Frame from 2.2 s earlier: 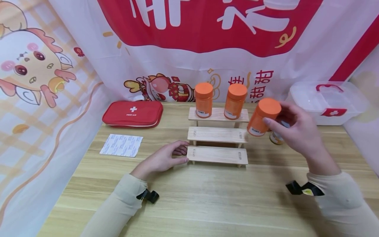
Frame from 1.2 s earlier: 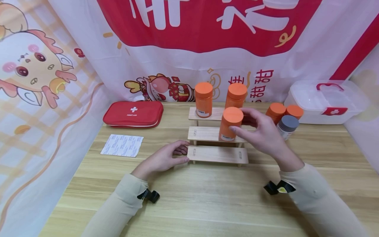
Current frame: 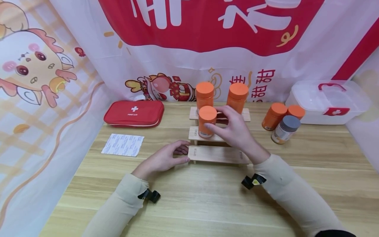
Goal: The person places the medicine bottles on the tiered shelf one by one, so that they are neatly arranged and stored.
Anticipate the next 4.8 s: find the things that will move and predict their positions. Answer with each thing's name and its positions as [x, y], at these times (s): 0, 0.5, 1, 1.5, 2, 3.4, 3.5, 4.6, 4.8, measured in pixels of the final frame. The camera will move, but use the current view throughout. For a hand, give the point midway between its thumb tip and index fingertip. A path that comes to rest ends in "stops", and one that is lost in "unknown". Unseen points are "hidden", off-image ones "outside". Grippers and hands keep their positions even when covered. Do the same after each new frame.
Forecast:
right hand: [205, 118] [203, 117] [205, 118] [218, 122] [240, 121] [300, 115] [302, 115] [292, 123] [289, 124]

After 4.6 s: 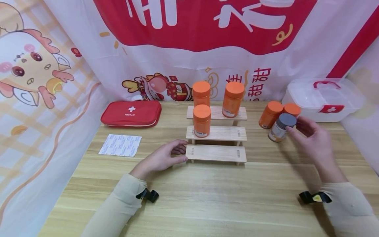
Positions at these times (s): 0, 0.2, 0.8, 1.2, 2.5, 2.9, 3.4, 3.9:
gray-capped medicine bottle: [282, 128] [282, 128] [282, 128] [282, 128] [285, 128] [288, 127] [282, 126] [272, 124]
right hand: [288, 121] [285, 122] [283, 122] [283, 122] [286, 123] [289, 123] [284, 121] [273, 118]

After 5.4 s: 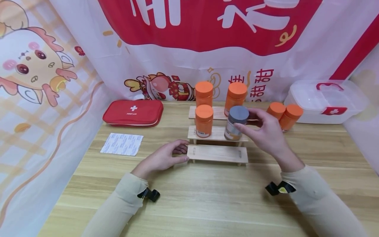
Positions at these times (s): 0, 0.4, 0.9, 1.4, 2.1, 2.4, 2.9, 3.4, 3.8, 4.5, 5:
small orange medicine bottle: [290, 117] [290, 117] [290, 117] [290, 117] [290, 117] [290, 117] [290, 117] [290, 117] [291, 116] [295, 118] [303, 122]
right hand: [235, 118] [234, 118] [234, 117] [239, 117] [274, 115] [292, 115] [301, 115] [293, 113] [290, 112] [294, 113] [302, 117]

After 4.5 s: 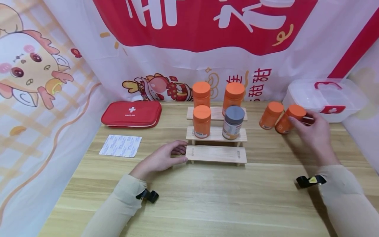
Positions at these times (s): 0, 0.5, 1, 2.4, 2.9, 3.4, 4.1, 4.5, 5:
small orange medicine bottle: [290, 119] [297, 123] [295, 128] [270, 138] [253, 141] [235, 145] [212, 145] [205, 144] [201, 143]
right hand: [293, 112] [300, 116] [297, 123] [272, 135] [253, 139] [235, 143] [212, 142] [204, 141] [201, 140]

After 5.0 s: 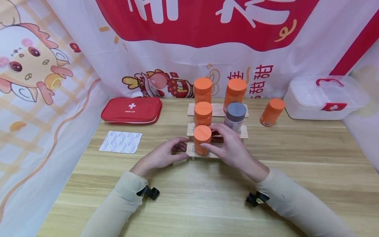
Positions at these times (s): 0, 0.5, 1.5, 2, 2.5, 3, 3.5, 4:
right hand: [202, 137] [203, 137] [267, 120] [280, 107] [273, 104] [272, 106] [273, 107] [276, 112]

